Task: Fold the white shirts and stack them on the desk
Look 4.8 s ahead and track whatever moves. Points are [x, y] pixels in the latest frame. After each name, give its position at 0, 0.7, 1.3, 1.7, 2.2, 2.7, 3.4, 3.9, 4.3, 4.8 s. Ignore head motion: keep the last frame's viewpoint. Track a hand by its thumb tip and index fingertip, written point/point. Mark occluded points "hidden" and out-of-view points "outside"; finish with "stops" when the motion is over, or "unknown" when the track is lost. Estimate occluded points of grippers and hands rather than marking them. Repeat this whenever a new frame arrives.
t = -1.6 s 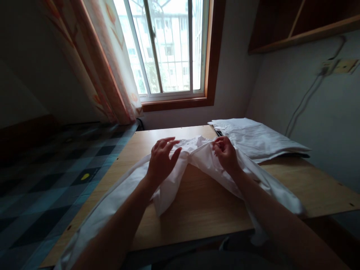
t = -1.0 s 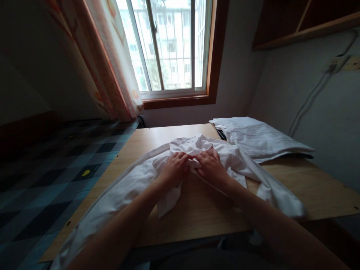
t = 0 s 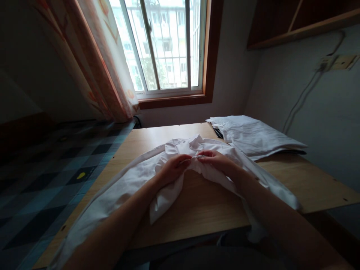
left hand: [191, 162]/[193, 160] [191, 162]/[195, 161] [192, 162]/[191, 163] [189, 163]/[191, 165] [191, 165]/[188, 169] [191, 161]/[189, 164] [191, 158]/[188, 165] [190, 156]/[188, 163] [169, 137]/[168, 144] [169, 130]/[163, 130]
right hand: [199, 161]/[196, 158] [200, 159]/[198, 159] [195, 166]/[191, 160] [192, 164]/[190, 161] [191, 167]/[190, 167] [192, 163]/[191, 165] [191, 162]/[191, 162] [192, 163]/[190, 165] [212, 139]/[213, 139] [238, 96]/[234, 99]

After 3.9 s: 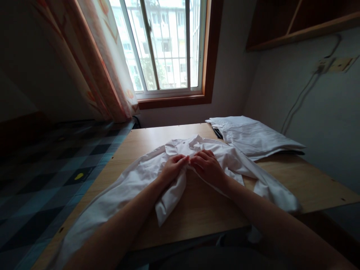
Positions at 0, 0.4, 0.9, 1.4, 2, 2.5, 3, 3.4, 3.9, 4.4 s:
white button-up shirt: [187, 151] [188, 148] [189, 149] [189, 176] [189, 177] [190, 179] [190, 179] [191, 181] stops
left hand: [191, 157]/[188, 163] [169, 137]/[169, 144] [170, 130]/[163, 130] [196, 155]/[197, 160] [193, 164]/[197, 160] [194, 161]/[195, 162] [194, 161]/[195, 163] [193, 161]/[193, 164] [194, 161]/[195, 162] [186, 162]/[183, 165]
right hand: [192, 163]/[190, 165] [212, 139]/[213, 139] [238, 97]/[234, 99] [200, 149]/[195, 145] [202, 159]/[201, 162] [201, 160]/[201, 162] [200, 163]/[199, 163] [199, 163]/[199, 165] [200, 164]/[200, 168] [207, 157]/[206, 160]

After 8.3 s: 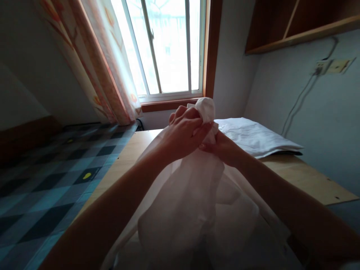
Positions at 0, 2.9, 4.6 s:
white button-up shirt: [194, 191] [139, 169] [115, 170]
white button-up shirt: [253, 137] [253, 137] [226, 137]
left hand: [208, 123]/[205, 132] [167, 152]/[156, 146] [197, 172]/[190, 151]
right hand: [201, 138]/[195, 129] [208, 154]/[205, 151] [230, 134]/[229, 143]

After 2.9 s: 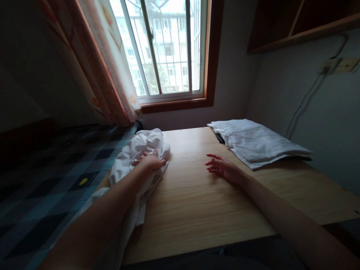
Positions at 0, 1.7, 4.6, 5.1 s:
white button-up shirt: [137, 176] [111, 178] stops
white button-up shirt: [256, 141] [232, 144] [230, 163] [230, 163]
left hand: [167, 157]/[156, 150] [199, 179]/[192, 156] [186, 165]/[187, 170] [187, 166]/[187, 170]
right hand: [211, 160]/[208, 156] [237, 141]/[235, 150] unknown

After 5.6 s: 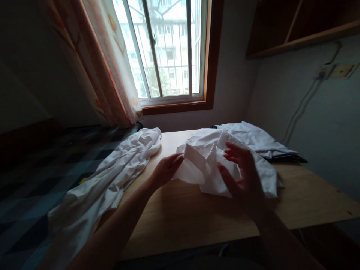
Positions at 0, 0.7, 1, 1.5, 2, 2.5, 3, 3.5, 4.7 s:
white button-up shirt: [225, 163] [214, 177] stops
left hand: [184, 159]/[186, 161] [172, 160]/[179, 154] [190, 167]/[192, 167] [192, 176]/[193, 174] [193, 174]/[192, 175] [194, 175]/[193, 178] [185, 165]/[176, 170] [194, 176]/[198, 172] [194, 174]/[195, 176]
right hand: [219, 171]/[220, 150] [197, 167]/[195, 168] [196, 166]/[196, 167] [198, 169]/[198, 171] [195, 181]/[194, 173] [197, 179]/[200, 180] [209, 155]/[212, 157] [211, 153]/[214, 156] unknown

